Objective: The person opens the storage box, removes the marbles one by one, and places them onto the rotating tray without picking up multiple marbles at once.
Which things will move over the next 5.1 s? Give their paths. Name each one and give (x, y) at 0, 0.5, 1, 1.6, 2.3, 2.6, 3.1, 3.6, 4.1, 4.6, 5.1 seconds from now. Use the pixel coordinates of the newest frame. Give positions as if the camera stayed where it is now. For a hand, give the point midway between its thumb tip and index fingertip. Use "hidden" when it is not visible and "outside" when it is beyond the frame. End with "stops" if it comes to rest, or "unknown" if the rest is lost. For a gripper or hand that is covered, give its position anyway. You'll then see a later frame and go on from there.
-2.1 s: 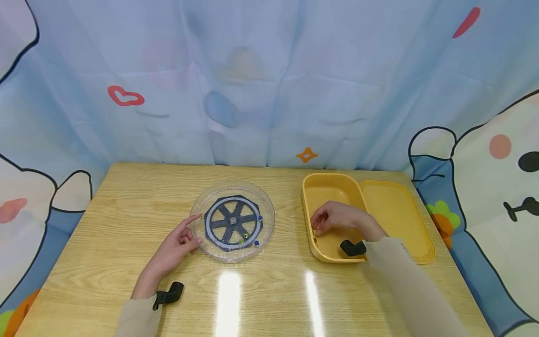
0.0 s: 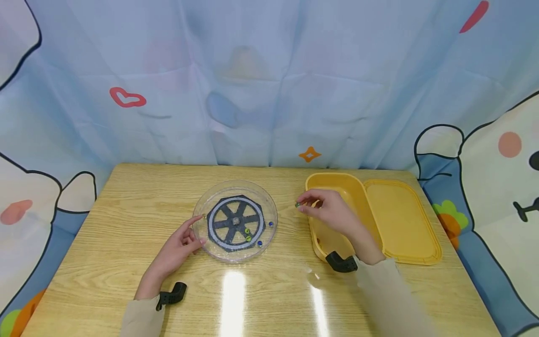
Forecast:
pale green glass marble: (297, 205) (271, 216) (262, 224) hidden hidden (261, 198) stops
right hand: (311, 205) (285, 216) (275, 224) (292, 214) (330, 204) (330, 219) (333, 238) (332, 239) (333, 239) (333, 239) (333, 233)

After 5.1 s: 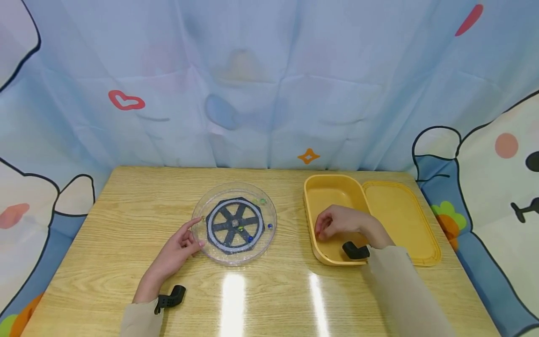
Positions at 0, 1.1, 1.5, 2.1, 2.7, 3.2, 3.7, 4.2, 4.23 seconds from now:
red glass marble: (318, 235) (289, 229) (262, 232) (252, 236) (222, 245) stops
right hand: (332, 235) (304, 229) (277, 232) (266, 234) (286, 222) (329, 211) (338, 247) (334, 243) (334, 241)

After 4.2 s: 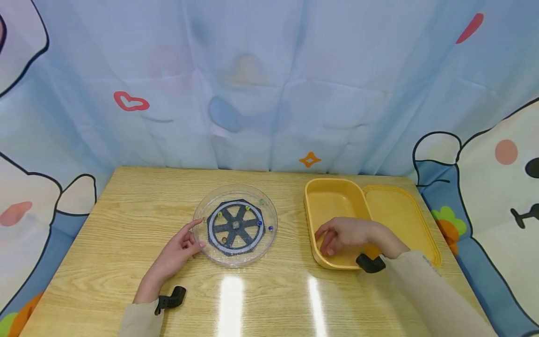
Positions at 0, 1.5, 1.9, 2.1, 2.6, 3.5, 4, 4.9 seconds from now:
yellow-green glass marble: hidden hidden (317, 208) (317, 206) (303, 203) (260, 221) (259, 224) (239, 230)
right hand: (334, 244) (325, 218) (330, 209) (330, 206) (315, 204) (276, 222) (274, 223) (327, 206)

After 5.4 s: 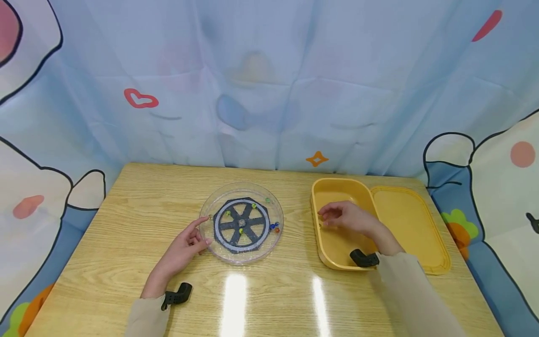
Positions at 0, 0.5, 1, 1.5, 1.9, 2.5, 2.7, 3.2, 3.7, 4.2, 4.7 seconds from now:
white-streaked glass marble: (321, 225) (320, 225) (321, 222) (325, 215) (322, 203) (281, 220) (270, 225) (260, 232) hidden hidden hidden
right hand: (334, 218) (332, 225) (332, 222) (338, 212) (334, 204) (295, 219) (283, 226) (277, 232) (301, 219) (354, 219) (362, 248)

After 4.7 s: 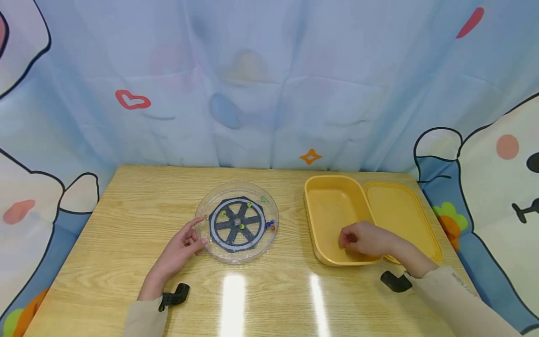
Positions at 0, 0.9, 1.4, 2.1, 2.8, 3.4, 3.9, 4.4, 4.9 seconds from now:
clear greenish glass marble: (364, 251) (364, 251) (364, 251) hidden hidden (315, 220) (315, 220) (316, 204) (297, 208)
right hand: (356, 243) (348, 240) (350, 241) (341, 249) (330, 223) (327, 219) (329, 217) (329, 205) (311, 207)

